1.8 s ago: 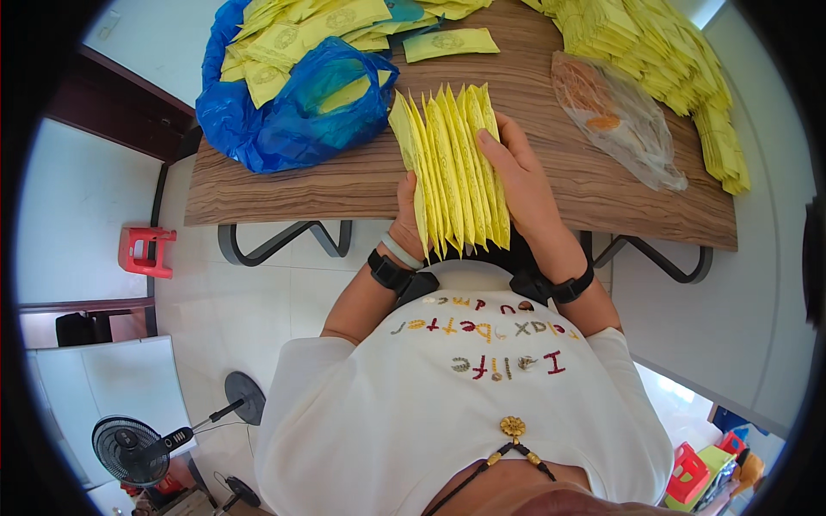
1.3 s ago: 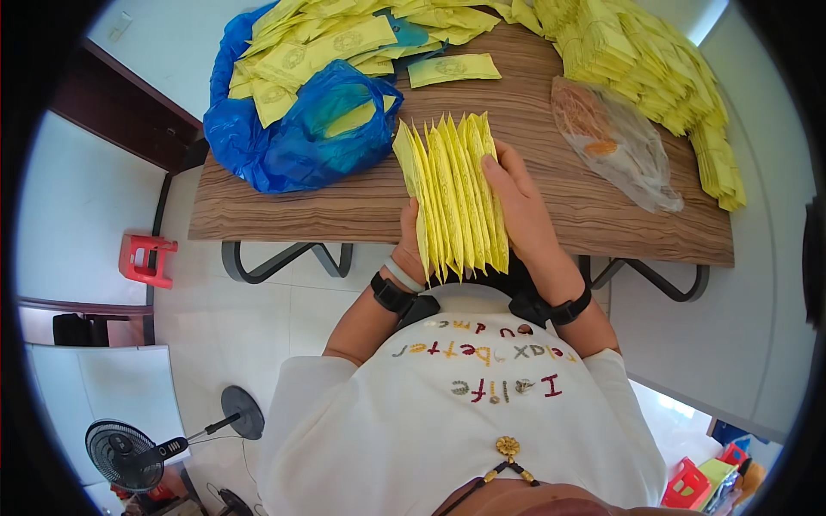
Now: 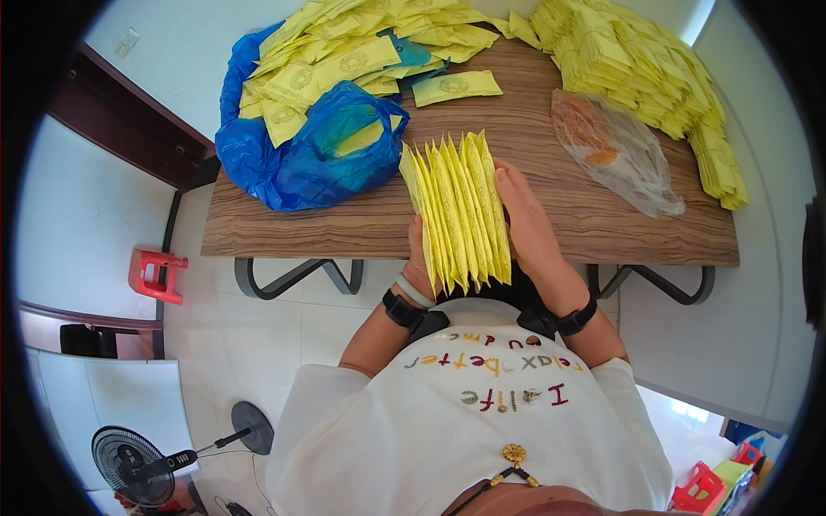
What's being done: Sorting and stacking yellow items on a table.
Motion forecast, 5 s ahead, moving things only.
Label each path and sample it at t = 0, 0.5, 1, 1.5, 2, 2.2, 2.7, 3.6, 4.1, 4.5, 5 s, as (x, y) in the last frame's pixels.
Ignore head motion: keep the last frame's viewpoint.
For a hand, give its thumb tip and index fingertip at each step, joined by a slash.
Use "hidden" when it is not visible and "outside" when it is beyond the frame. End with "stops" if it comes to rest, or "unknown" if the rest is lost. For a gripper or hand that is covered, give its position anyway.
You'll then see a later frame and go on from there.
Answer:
right hand: (499, 172)/(479, 162) (499, 172)/(478, 163) (496, 175)/(476, 164) (499, 175)/(480, 165) (498, 175)/(476, 165) (499, 174)/(477, 164) (495, 171)/(477, 162) (477, 184)/(472, 162) (480, 181)/(473, 160) unknown

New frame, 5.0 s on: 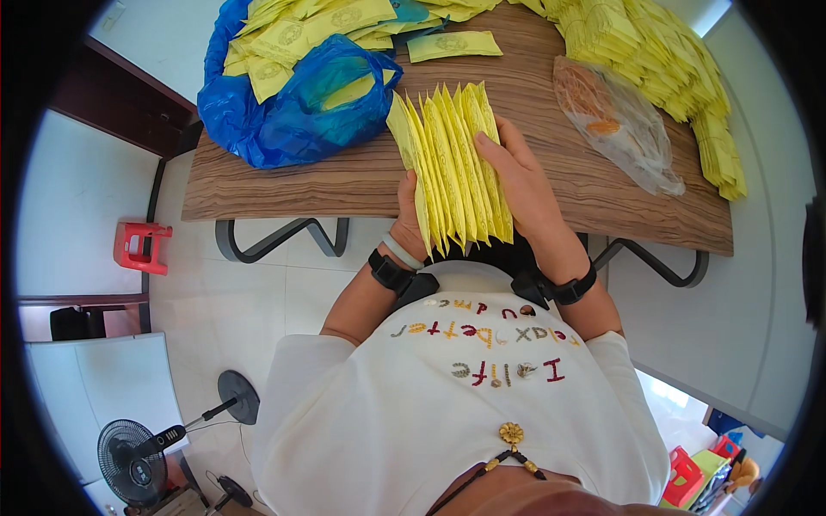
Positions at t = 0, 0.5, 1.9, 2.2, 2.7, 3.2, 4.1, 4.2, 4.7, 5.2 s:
right hand: (478, 137)/(470, 115) (480, 138)/(467, 117) (475, 141)/(470, 115) (478, 141)/(473, 113) (479, 138)/(473, 114) (481, 140)/(476, 112) (469, 151)/(477, 111) (465, 154)/(478, 110) (455, 165)/(485, 104) (441, 176)/(491, 98)

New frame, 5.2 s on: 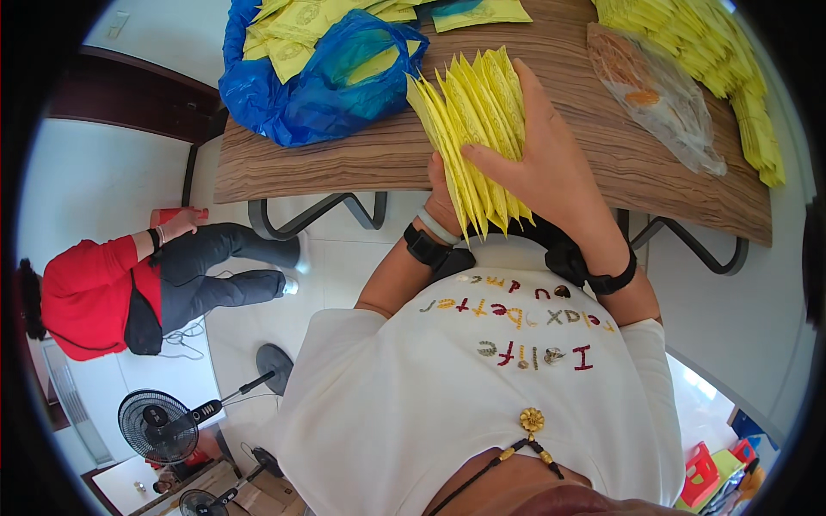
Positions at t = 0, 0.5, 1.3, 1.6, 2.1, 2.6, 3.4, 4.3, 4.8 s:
stack of yellow packets: (474, 139) (493, 142) (530, 83) (526, 77) (515, 80) (530, 94) (524, 95) (497, 118) (497, 118)
thin rubber band: hidden hidden hidden hidden hidden hidden (639, 76) (575, 110) hidden
left hand: (434, 143)/(486, 113) (462, 135)/(498, 121) (516, 108)/(517, 56) (515, 100)/(515, 53) (529, 95)/(537, 82) (508, 71)/(522, 70) (478, 73)/(517, 72) (437, 101)/(497, 92) (486, 114)/(512, 101)
right hand: (473, 147)/(522, 65) (507, 128)/(538, 68) (599, 70)/(585, 57) (579, 81)/(592, 54) (582, 64)/(580, 48) (639, 105)/(646, 106) (646, 73)/(640, 77) (592, 97)/(585, 115) (587, 169)/(560, 128)

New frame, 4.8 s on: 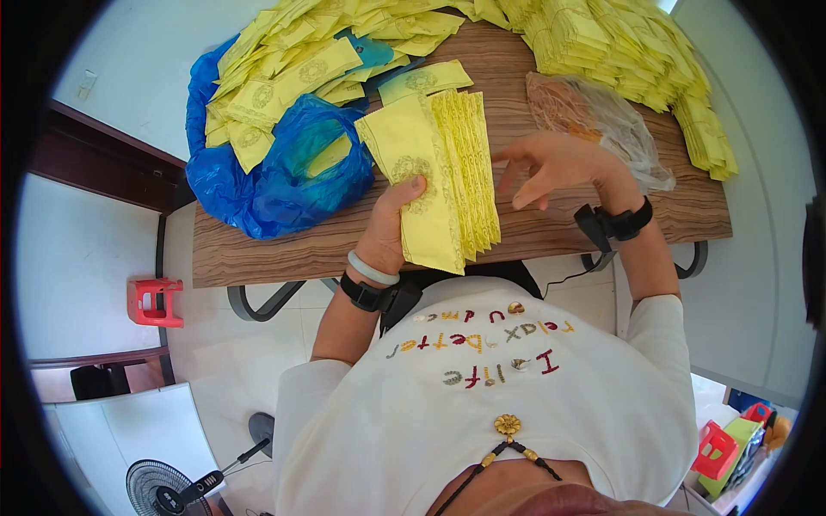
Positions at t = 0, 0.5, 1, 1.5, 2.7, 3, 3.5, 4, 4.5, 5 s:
stack of yellow packets: (435, 178) (491, 149) (494, 161) (493, 158) (498, 178) (491, 174) (490, 175) (490, 175) (492, 171) (484, 179)
thin rubber band: hidden hidden hidden hidden hidden (496, 127) (508, 96) (474, 103) (477, 156) hidden
left hand: (423, 178)/(447, 159) (508, 184)/(475, 118) (509, 189)/(489, 125) (511, 181)/(485, 124) (507, 147)/(500, 145) (490, 143)/(493, 145) (501, 90)/(499, 92) (473, 96)/(469, 97) (463, 159)/(461, 161) (487, 99)/(485, 105)
right hand: (520, 206)/(495, 174) (524, 177)/(502, 64) (514, 170)/(484, 104) (510, 167)/(484, 104) (499, 156)/(489, 116) (501, 161)/(487, 116) (506, 163)/(468, 111) (507, 162)/(481, 112) (507, 161)/(487, 115) (508, 167)/(475, 130)

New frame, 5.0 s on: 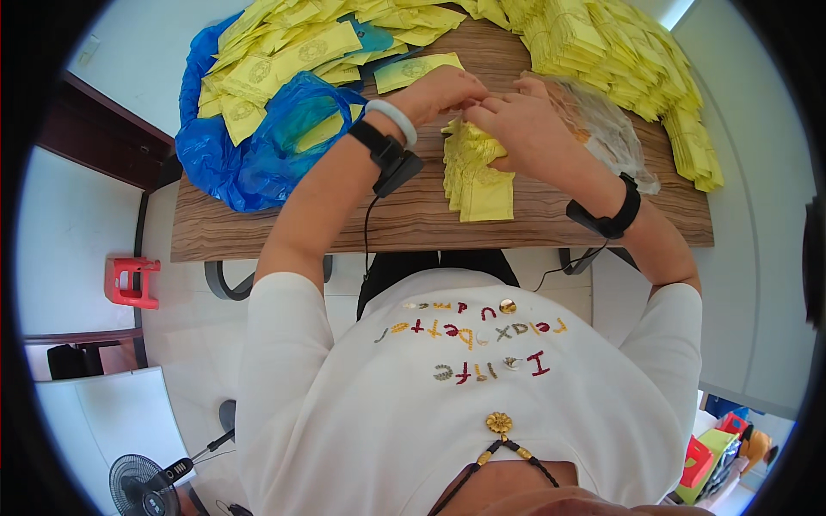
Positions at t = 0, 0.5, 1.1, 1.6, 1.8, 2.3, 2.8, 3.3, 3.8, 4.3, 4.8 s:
stack of yellow packets: (478, 168) (480, 171) (482, 149) (485, 138) (468, 129) (477, 124) (495, 127) (523, 150) (497, 146) (486, 143) (487, 146)
thin rubber band: hidden hidden hidden hidden hidden (479, 128) (489, 115) (530, 148) (499, 144) stops
left hand: (487, 92)/(485, 98) (522, 98)/(517, 100) (467, 106)/(473, 103) (470, 136)/(461, 121) (499, 160)/(496, 146) (486, 170)/(491, 151) (477, 156)/(464, 107) (486, 160)/(518, 106) (464, 166)/(468, 109) (477, 168)/(434, 96) (466, 179)/(434, 95)
right hand: (502, 159)/(473, 119) (503, 166)/(469, 135) (504, 140)/(492, 94) (490, 132)/(488, 84) (484, 130)/(484, 83) (490, 121)/(494, 74) (509, 136)/(520, 94) (535, 174)/(552, 135) (525, 147)/(537, 115) (547, 121)/(537, 114) (552, 124)/(531, 116)

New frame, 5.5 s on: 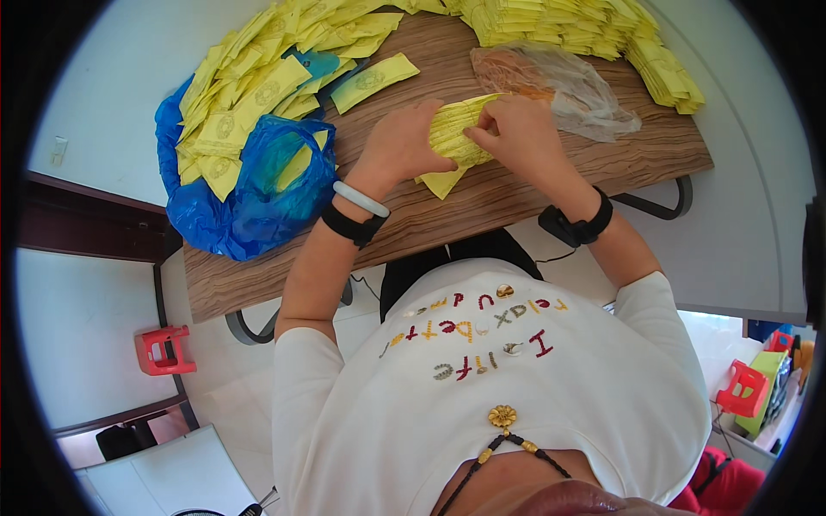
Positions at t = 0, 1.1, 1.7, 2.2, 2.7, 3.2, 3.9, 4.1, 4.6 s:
left hand: (452, 164)/(440, 101) (445, 196)/(420, 189) (412, 163)/(402, 150) (420, 189)/(394, 139) (448, 178)/(403, 98) (450, 194)/(402, 111) (460, 191)/(405, 119) (463, 191)/(421, 123) (470, 170)/(439, 98)
right hand: (477, 129)/(493, 127) (517, 138)/(525, 131) (516, 144)/(518, 142) (516, 141)/(514, 131) (529, 93)/(508, 90) (543, 96)/(526, 88) (504, 130)/(511, 121) (490, 139)/(499, 135) (481, 114)/(491, 111)

